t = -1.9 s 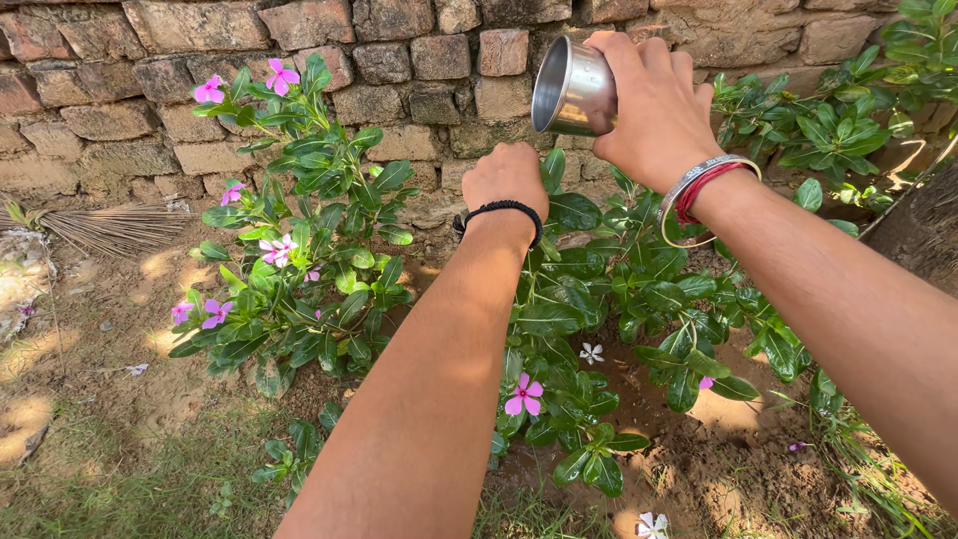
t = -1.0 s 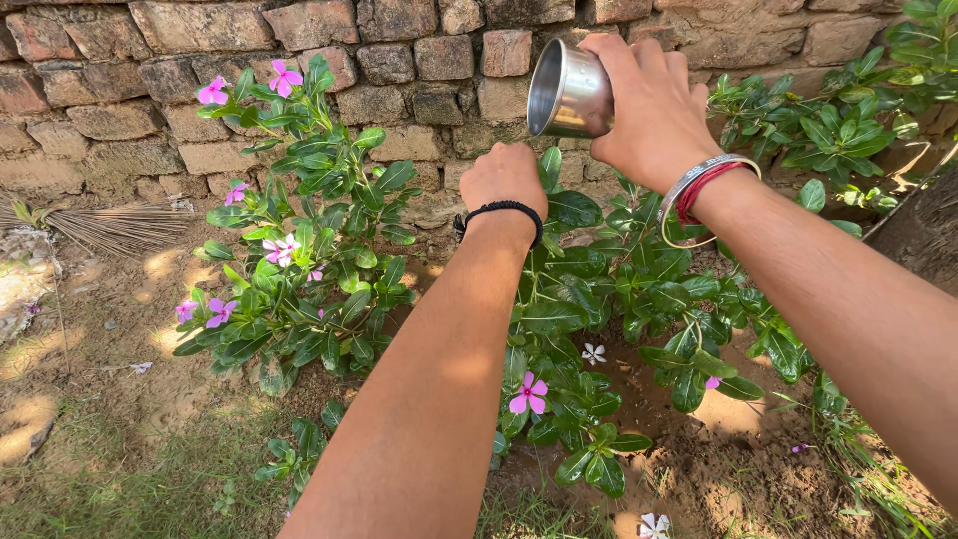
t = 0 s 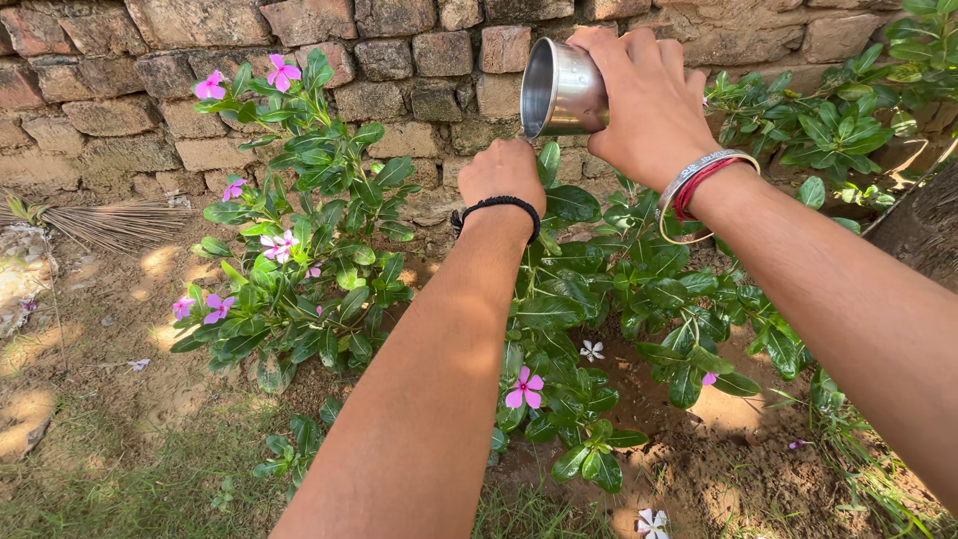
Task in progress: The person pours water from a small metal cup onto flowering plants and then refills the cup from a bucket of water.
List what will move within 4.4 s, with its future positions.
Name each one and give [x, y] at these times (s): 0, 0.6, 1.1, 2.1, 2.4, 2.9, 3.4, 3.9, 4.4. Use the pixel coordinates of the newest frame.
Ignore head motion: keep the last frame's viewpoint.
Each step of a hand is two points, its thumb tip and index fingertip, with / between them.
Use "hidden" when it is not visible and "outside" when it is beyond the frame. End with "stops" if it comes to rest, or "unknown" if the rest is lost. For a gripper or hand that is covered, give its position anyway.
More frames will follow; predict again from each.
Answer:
right hand: [601, 139]/[577, 45] [597, 146]/[594, 40] [599, 137]/[579, 44] [596, 140]/[590, 33] [602, 142]/[595, 33] [603, 138]/[586, 37] [601, 131]/[582, 34] [603, 139]/[594, 32] [601, 133]/[576, 38]

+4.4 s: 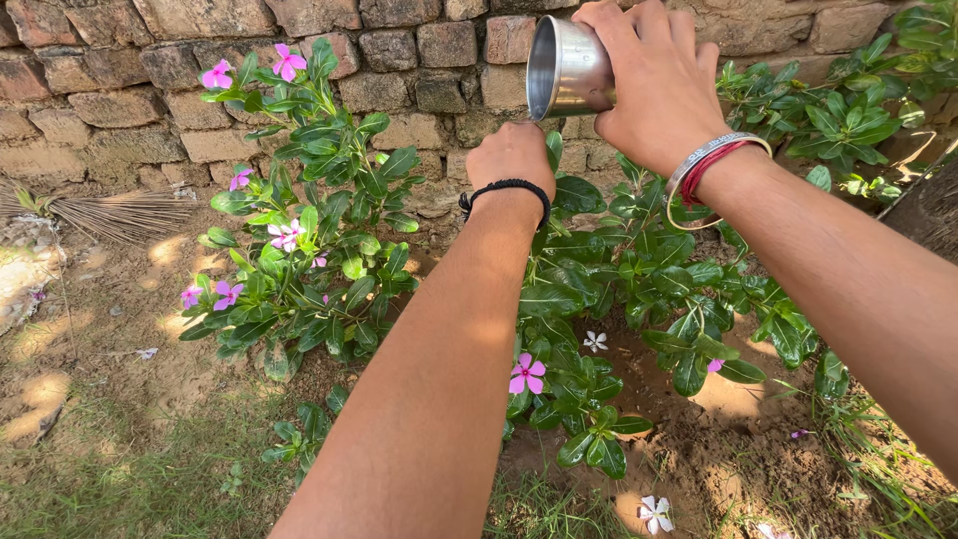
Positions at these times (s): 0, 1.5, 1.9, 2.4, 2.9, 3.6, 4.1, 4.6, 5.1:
small steel cup: [584, 67] [597, 60] [583, 62] [597, 58] [598, 43] [638, 92] [612, 82] [614, 100] [623, 87]
left hand: [525, 159]/[528, 151] [531, 159]/[532, 151] [528, 161]/[531, 152] [532, 152]/[531, 143] [568, 163]/[552, 152] [603, 178]/[605, 161] [562, 174]/[570, 167] [555, 171]/[564, 172] [557, 165]/[562, 163]
right hand: [607, 119]/[583, 21] [615, 119]/[611, 10] [613, 109]/[579, 15] [622, 110]/[604, 8] [631, 84]/[608, 1] [668, 133]/[639, 44] [643, 110]/[602, 32] [646, 130]/[612, 49] [647, 136]/[631, 30]

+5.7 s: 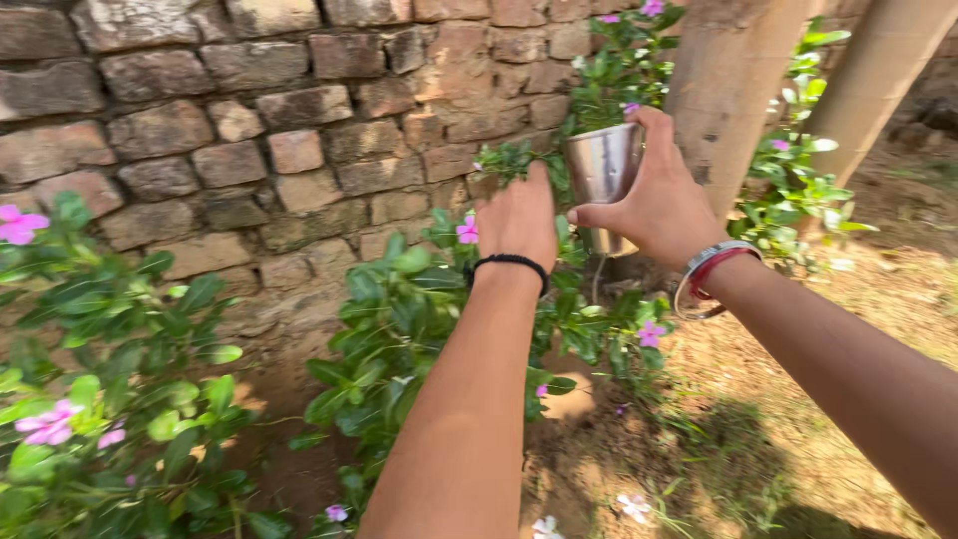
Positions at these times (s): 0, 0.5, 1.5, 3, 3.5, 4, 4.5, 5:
small steel cup: [608, 187] outside outside outside outside [894, 233] [696, 233] [643, 235]
left hand: [536, 214]/[533, 181] [952, 261]/outside outside outside outside [944, 256]/[881, 226] [732, 251]/[680, 223] [676, 213]/[608, 195]
right hand: [581, 219]/[647, 113] [947, 285]/outside outside outside outside [891, 244]/[894, 233] [684, 287]/[698, 226] [613, 250]/[645, 222]

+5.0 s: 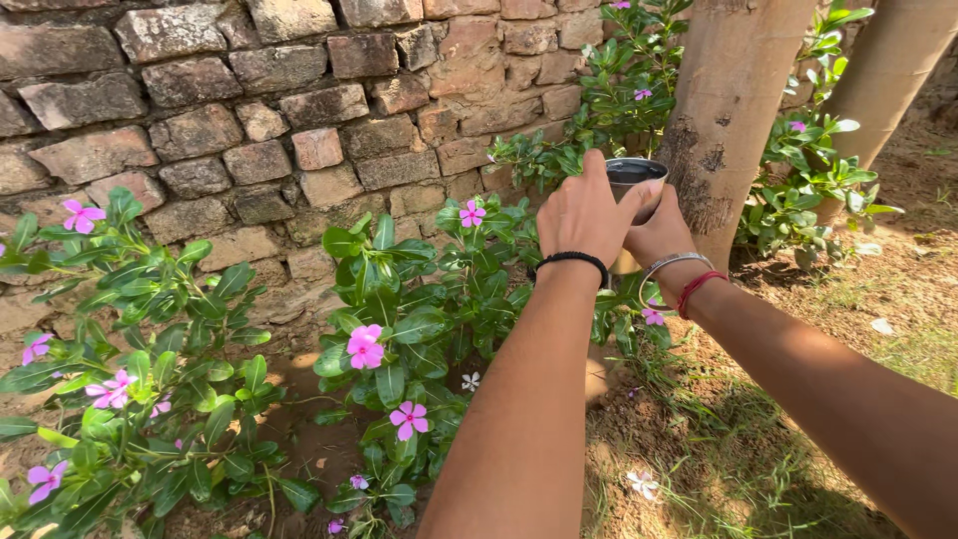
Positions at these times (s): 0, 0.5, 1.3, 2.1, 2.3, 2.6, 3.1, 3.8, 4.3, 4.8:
small steel cup: [632, 207] [524, 206] [447, 158] [407, 179] [417, 178] [422, 170] [418, 172] [416, 179] [415, 174] [411, 171]
left hand: [654, 182]/[594, 167] [440, 263]/[408, 233] [256, 200]/[213, 218] [361, 243]/[377, 255] [361, 253]/[370, 270] [358, 232]/[379, 252] [413, 250]/[409, 255] [388, 244]/[399, 254] [397, 237]/[398, 260] [405, 237]/[403, 260]
right hand: [606, 222]/[640, 195] [493, 219]/[529, 182] [421, 174]/[454, 135] [390, 212]/[406, 160] [401, 211]/[420, 153] [410, 207]/[424, 145] [409, 209]/[421, 151] [398, 208]/[403, 163] [405, 212]/[415, 144] [407, 214]/[426, 144]

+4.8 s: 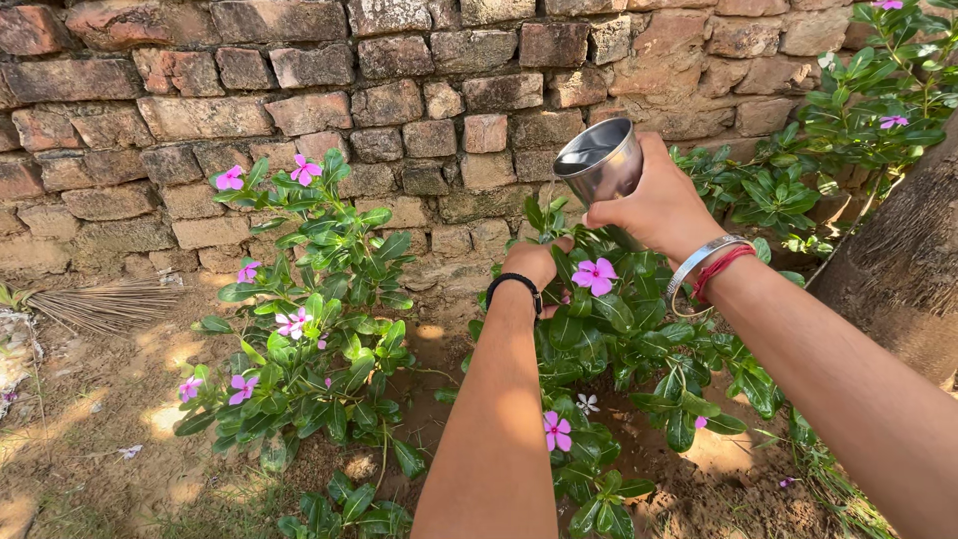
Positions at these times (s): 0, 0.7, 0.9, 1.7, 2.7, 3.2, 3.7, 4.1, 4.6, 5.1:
left hand: [571, 242]/[561, 265] [557, 263]/[556, 271] [554, 262]/[552, 273] [554, 257]/[554, 270] [562, 245]/[544, 267] [546, 263]/[541, 268] [554, 261]/[543, 268] [568, 250]/[561, 269] [552, 269]/[548, 271] [555, 268]/[555, 270]

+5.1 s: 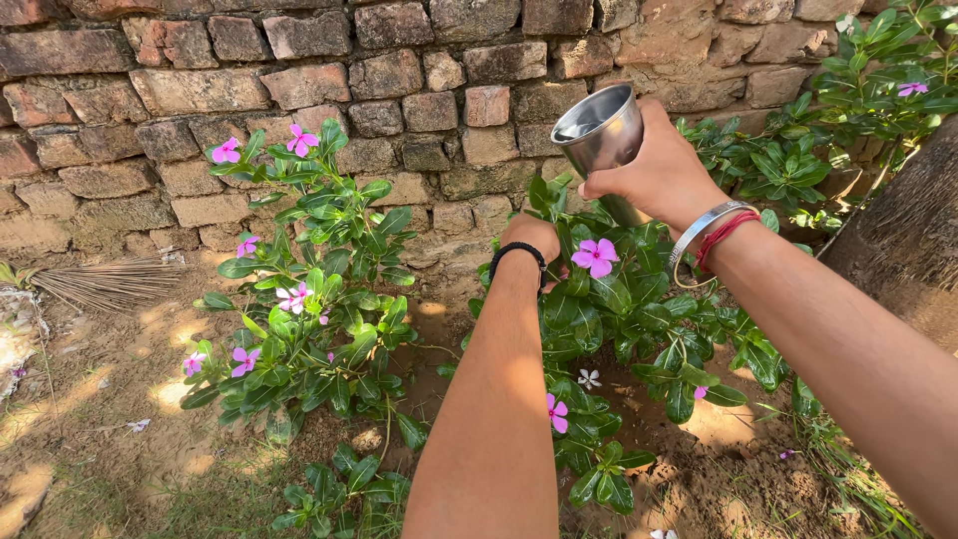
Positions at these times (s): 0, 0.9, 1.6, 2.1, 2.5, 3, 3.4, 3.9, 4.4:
small steel cup: [605, 144] [598, 143] [587, 145] [597, 143] [591, 144] [600, 141] [612, 134] [596, 144] [623, 135]
left hand: [555, 244]/[554, 245] [552, 247]/[552, 248] [555, 248]/[556, 247] [557, 249]/[556, 249] [553, 248]/[558, 249] [551, 239]/[555, 242] [540, 239]/[551, 243] [532, 243]/[536, 247] [551, 228]/[547, 247]
right hand: [588, 192]/[620, 118] [586, 198]/[621, 115] [576, 197]/[608, 111] [582, 196]/[620, 115] [579, 198]/[612, 109] [585, 191]/[621, 114] [596, 184]/[634, 97] [584, 196]/[619, 110] [597, 169]/[630, 102]

